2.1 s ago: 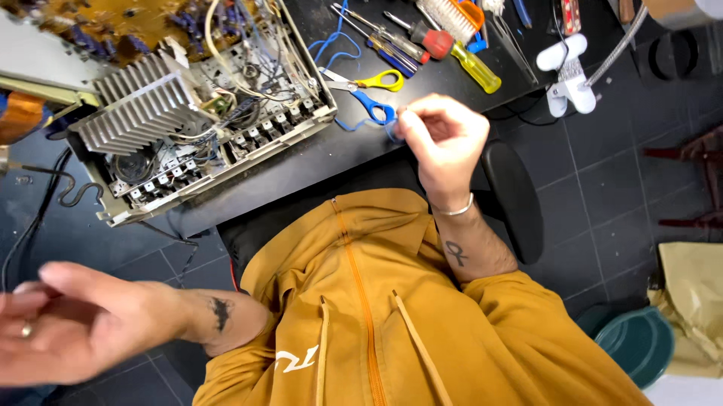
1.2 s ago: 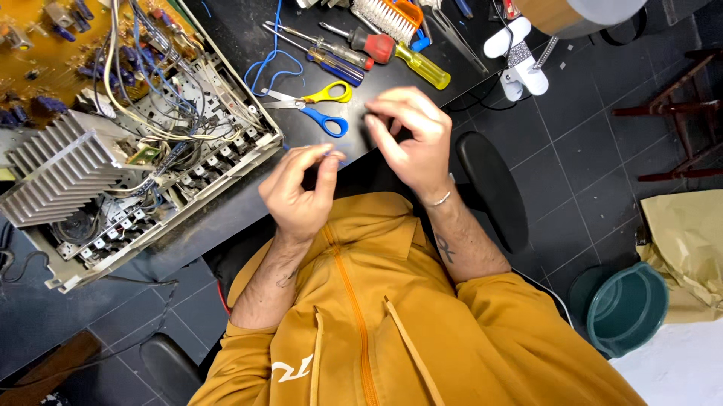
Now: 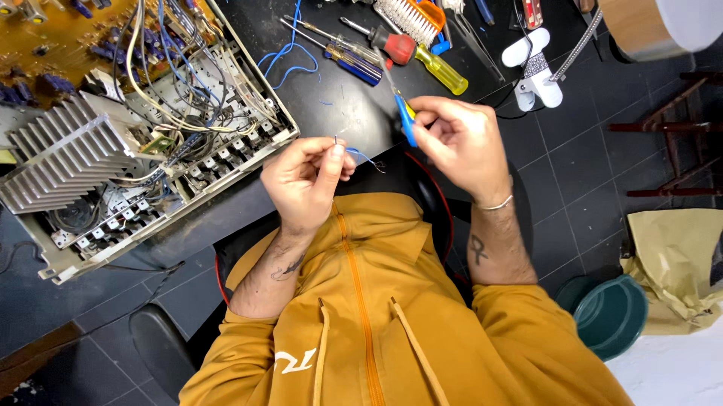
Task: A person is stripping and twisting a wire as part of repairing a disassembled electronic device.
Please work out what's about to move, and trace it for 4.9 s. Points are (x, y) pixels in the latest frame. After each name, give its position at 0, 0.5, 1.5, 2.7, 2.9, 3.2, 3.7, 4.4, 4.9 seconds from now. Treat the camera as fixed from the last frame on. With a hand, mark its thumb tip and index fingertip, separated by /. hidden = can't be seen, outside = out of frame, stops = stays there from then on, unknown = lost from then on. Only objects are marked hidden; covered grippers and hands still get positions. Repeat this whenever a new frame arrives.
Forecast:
scissors with blue and yellow handles: (400, 101) (370, 169) (386, 179) (387, 180) (385, 182) (384, 174) stops
thin blue wire: (349, 150) (350, 150) (366, 170) (361, 162) (358, 157) (360, 145) stops
left hand: (339, 147)/(342, 146) (347, 145)/(355, 150) (362, 153)/(359, 168) (352, 150)/(347, 153) (350, 149)/(345, 149) (351, 142)/(349, 134) (343, 137)/(343, 137) (350, 147)/(344, 141) (347, 148)/(342, 145)
right hand: (407, 137)/(405, 115) (378, 209)/(363, 175) (420, 208)/(390, 205) (415, 215)/(391, 209) (413, 215)/(391, 208) (408, 210)/(387, 203) stops

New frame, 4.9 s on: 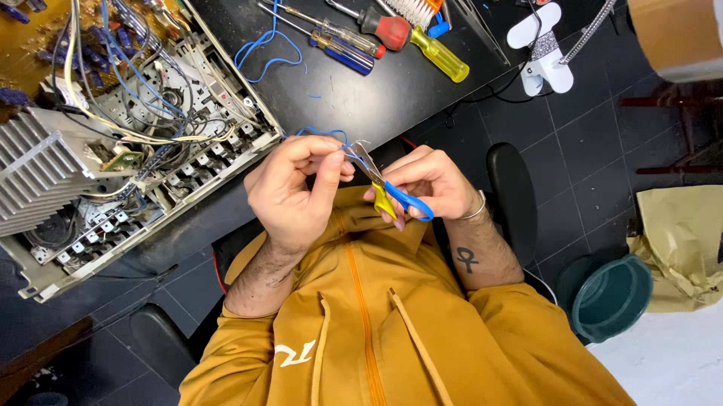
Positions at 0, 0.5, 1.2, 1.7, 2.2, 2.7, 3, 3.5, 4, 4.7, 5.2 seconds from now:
scissors with blue and yellow handles: (380, 180) (382, 181) (382, 183) (379, 183) (374, 169) (371, 136) (376, 142) (380, 153) (457, 130) (426, 136) (418, 136)
thin blue wire: (346, 144) (348, 145) (346, 147) (342, 147) (337, 148) (334, 139) (337, 147) (343, 154) (349, 158) (355, 167) (351, 165)
left hand: (337, 151)/(332, 148) (337, 152)/(333, 151) (349, 154)/(339, 155) (351, 151)/(339, 159) (344, 148)/(336, 153) (329, 149)/(318, 139) (341, 155)/(328, 141) (354, 152)/(343, 150) (355, 161)/(335, 159) (361, 168)/(337, 173) (354, 167)/(326, 172)
right hand: (409, 215)/(386, 209) (411, 214)/(390, 210) (408, 215)/(382, 207) (402, 212)/(377, 202) (386, 196)/(371, 183) (379, 167)/(370, 156) (386, 178)/(367, 173) (401, 199)/(366, 180) (400, 156)/(418, 123) (364, 165)/(395, 129) (360, 164)/(390, 129)

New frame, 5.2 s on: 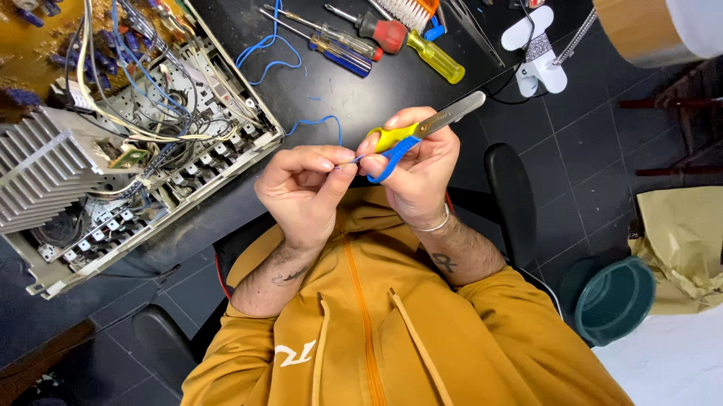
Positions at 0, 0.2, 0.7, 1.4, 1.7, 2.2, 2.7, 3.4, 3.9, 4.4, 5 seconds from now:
scissors with blue and yellow handles: (418, 132) (415, 132) (436, 130) (405, 136) (401, 134) (393, 179) (396, 169) (390, 162) (385, 148) (381, 102) (351, 90)
thin blue wire: (352, 161) (350, 159) (350, 155) (354, 151) (351, 145) (350, 131) (353, 127) (352, 128) (353, 129) (359, 158) (355, 162)
left hand: (355, 163)/(328, 168) (349, 163)/(321, 170) (348, 163)/(319, 171) (354, 156)/(349, 149) (353, 150)/(347, 144) (343, 137)/(335, 134) (351, 137)/(350, 139) (351, 138)/(353, 140) (348, 138)/(346, 140) (354, 150)/(327, 163) (350, 156)/(337, 149)
right hand: (361, 160)/(390, 126) (358, 159)/(388, 127) (372, 149)/(409, 120) (355, 153)/(388, 123) (352, 153)/(381, 121) (421, 224)/(363, 200) (440, 193)/(385, 210) (430, 187)/(387, 206) (406, 177)/(370, 184) (396, 126)/(396, 102) (388, 106)/(375, 103)

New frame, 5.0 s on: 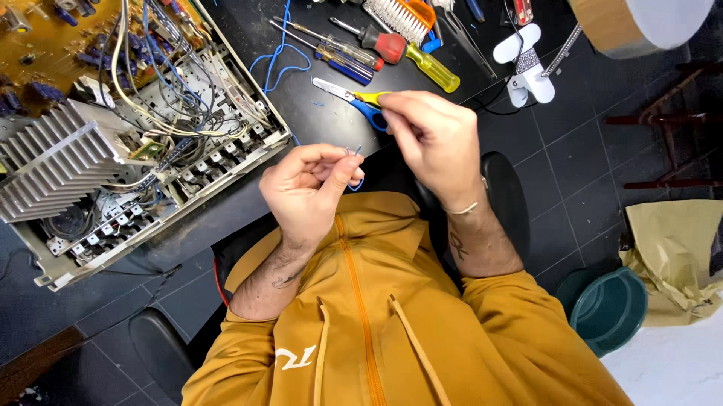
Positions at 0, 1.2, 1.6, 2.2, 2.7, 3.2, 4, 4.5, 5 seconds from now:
thin blue wire: (358, 165) (372, 161) (373, 159) (364, 157) (348, 181) (322, 200) (234, 251) (229, 240) (232, 234)
left hand: (354, 160)/(342, 152) (370, 162)/(361, 147) (367, 160)/(361, 157) (354, 157)/(350, 155) (338, 174)/(339, 173) (296, 209)/(294, 205) (214, 249)/(215, 245) (218, 245)/(219, 241) (220, 240)/(218, 238)
right hand: (390, 112)/(378, 110) (374, 158)/(381, 159) (377, 156)/(385, 156) (368, 175)/(371, 143) (337, 194)/(344, 167) (310, 212)/(317, 188) (248, 254)/(250, 244) (224, 240)/(236, 233) (233, 233)/(248, 224)

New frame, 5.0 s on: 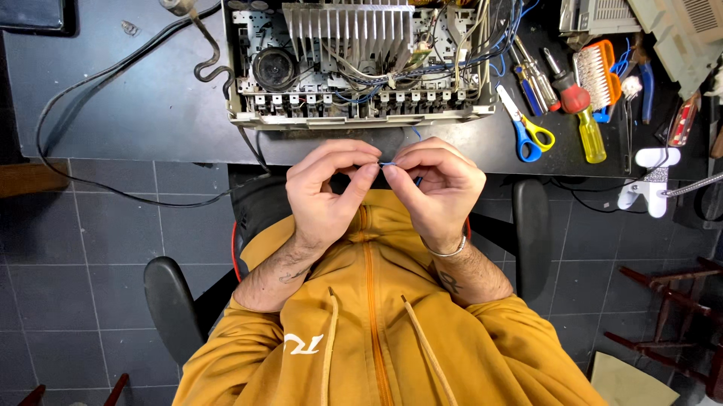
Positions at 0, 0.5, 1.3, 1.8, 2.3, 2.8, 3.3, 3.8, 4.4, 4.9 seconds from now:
left hand: (377, 162)/(374, 160) (376, 163)/(372, 156) (386, 153)/(389, 154) (382, 154)/(376, 154) (389, 158)/(383, 158) (385, 158)/(385, 154) (385, 153)/(387, 157) (380, 150)/(383, 154) (378, 151)/(375, 138) (378, 146)/(386, 147)
right hand: (384, 163)/(399, 164) (397, 160)/(407, 163) (400, 159)/(405, 156) (403, 154)/(407, 151) (396, 163)/(395, 165) (395, 162)/(394, 166) (397, 158)/(398, 151) (398, 163)/(402, 156) (389, 160)/(395, 160) (388, 161)/(393, 160)

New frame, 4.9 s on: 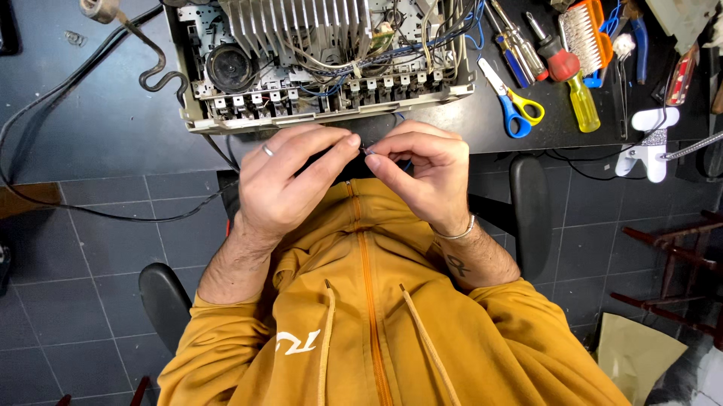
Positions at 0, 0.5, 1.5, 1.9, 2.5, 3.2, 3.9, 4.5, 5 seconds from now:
thin blue wire: (365, 150) (366, 152) (358, 151) (361, 150) (360, 152) (349, 150) (351, 152) (348, 155) (345, 160)
left hand: (349, 142)/(358, 144) (349, 150)/(355, 148) (350, 148)/(348, 152) (349, 150)/(347, 144) (342, 156)/(351, 152) (341, 149)/(342, 154) (344, 155)/(340, 150) (339, 157)/(340, 154) (336, 170)/(332, 154)
right hand: (364, 155)/(370, 154) (362, 157)/(367, 157) (359, 154)/(364, 147) (363, 154)/(369, 150) (360, 156)/(367, 151) (354, 143)/(349, 147) (355, 150)/(357, 152) (352, 151)/(353, 151) (354, 154)/(353, 160)

